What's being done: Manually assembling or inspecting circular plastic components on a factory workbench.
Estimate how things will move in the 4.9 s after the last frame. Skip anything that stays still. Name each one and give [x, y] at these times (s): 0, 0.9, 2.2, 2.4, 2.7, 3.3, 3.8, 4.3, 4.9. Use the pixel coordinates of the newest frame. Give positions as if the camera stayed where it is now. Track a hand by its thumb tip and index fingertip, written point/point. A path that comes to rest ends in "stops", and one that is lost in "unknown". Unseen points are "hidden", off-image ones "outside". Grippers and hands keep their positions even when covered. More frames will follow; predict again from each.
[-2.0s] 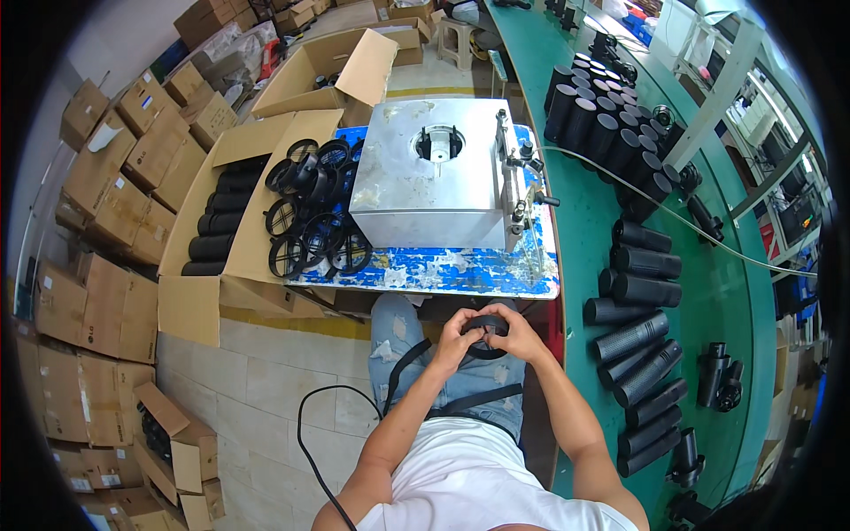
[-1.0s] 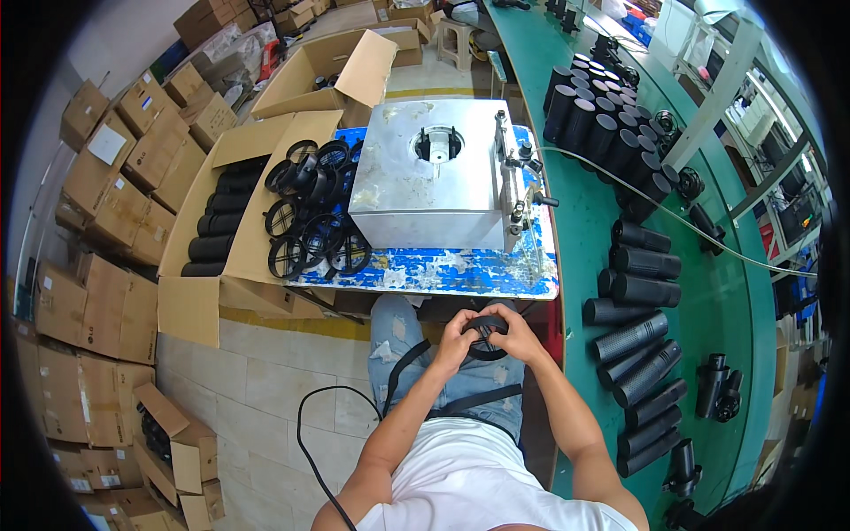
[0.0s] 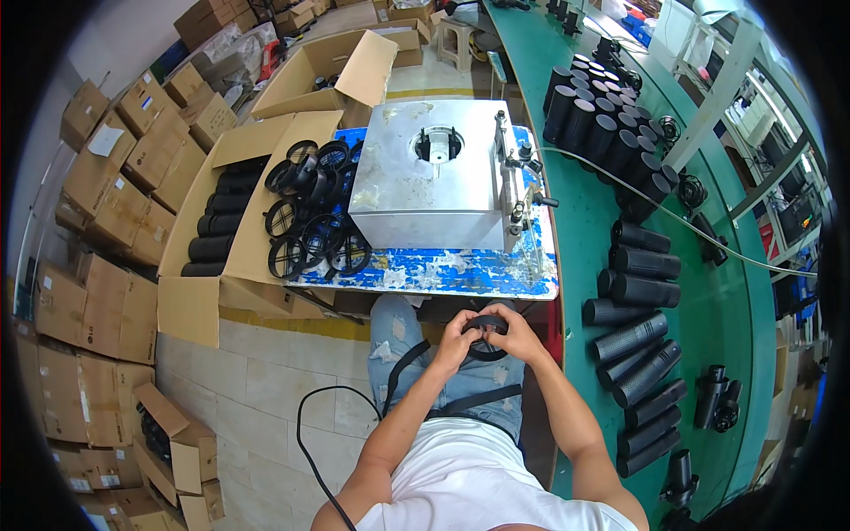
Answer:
left hand: [479, 331]/[482, 320] [480, 333]/[481, 321] [478, 333]/[479, 320] [482, 332]/[483, 317] [464, 332]/[466, 318] [468, 331]/[465, 318] [470, 333]/[468, 319] [480, 336]/[477, 326] [494, 330]/[488, 322]

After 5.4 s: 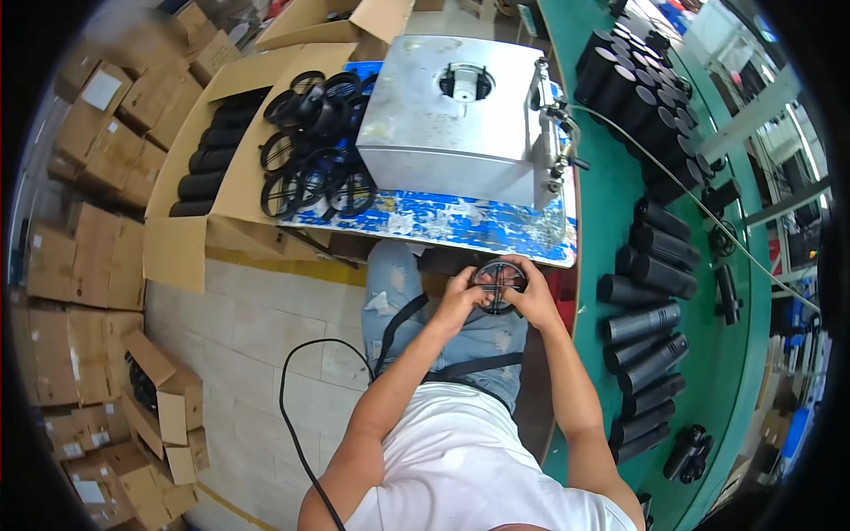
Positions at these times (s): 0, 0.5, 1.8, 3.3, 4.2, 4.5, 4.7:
black plastic ring with cross spokes: [498, 285] [499, 284] [493, 288] [491, 281] [480, 279] stops
left hand: [484, 291]/[488, 279] [488, 291]/[489, 279] [487, 292]/[486, 279] [486, 290]/[485, 278] [478, 287]/[469, 270] stops
right hand: [504, 290]/[504, 260] [510, 292]/[506, 260] [495, 293]/[499, 265] [500, 288]/[509, 255] [487, 290]/[497, 262] stops

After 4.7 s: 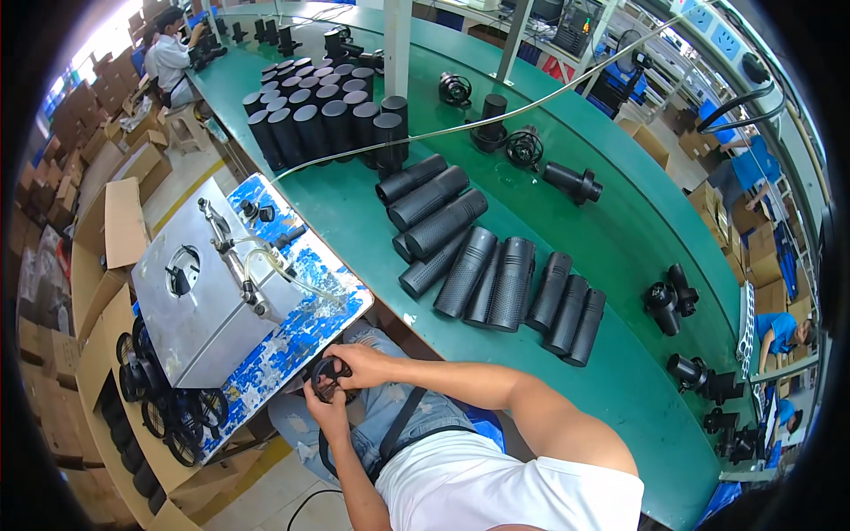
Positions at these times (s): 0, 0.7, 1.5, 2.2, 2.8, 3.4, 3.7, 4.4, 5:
left hand: [338, 388]/[321, 377] [344, 385]/[327, 377] [342, 389]/[328, 377] [338, 382]/[313, 372] [349, 380]/[335, 375] [325, 384]/[328, 379] [330, 381]/[334, 377] [325, 378]/[329, 375] [298, 393]/[308, 389]
right hand: [344, 382]/[328, 357] [347, 384]/[331, 360] [345, 385]/[329, 363] [341, 370]/[331, 352] [339, 367]/[335, 356] [332, 376]/[329, 370] [348, 395]/[334, 365] [334, 345]/[335, 361] [336, 376]/[338, 399]

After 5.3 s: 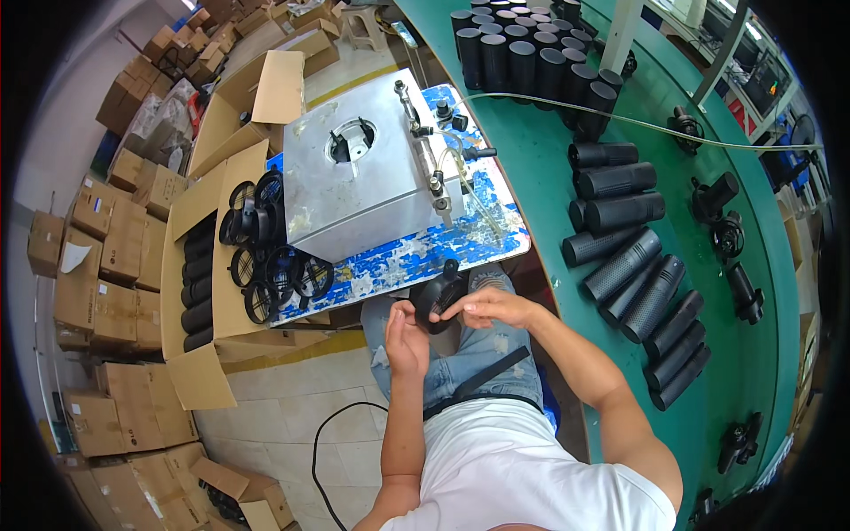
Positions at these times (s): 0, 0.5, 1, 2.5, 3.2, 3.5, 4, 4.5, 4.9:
black plastic ring with cross spokes: [433, 301] [424, 299] [442, 300] [448, 286] [437, 326] [432, 319] [413, 344] [420, 373] [417, 372]
left hand: [401, 313]/[411, 309] [412, 310]/[407, 305] [443, 322]/[433, 316] [462, 319]/[457, 311] [422, 336]/[427, 333] [417, 320]/[416, 314] [387, 330]/[409, 313] [414, 362]/[410, 333] [381, 371]/[399, 360]
right hand: [465, 306]/[446, 320] [457, 334]/[435, 299] [465, 332]/[439, 311] [463, 332]/[445, 301] [474, 340]/[440, 325] [468, 335]/[437, 318] [446, 363]/[416, 342] [451, 377]/[415, 366] [455, 364]/[417, 367]

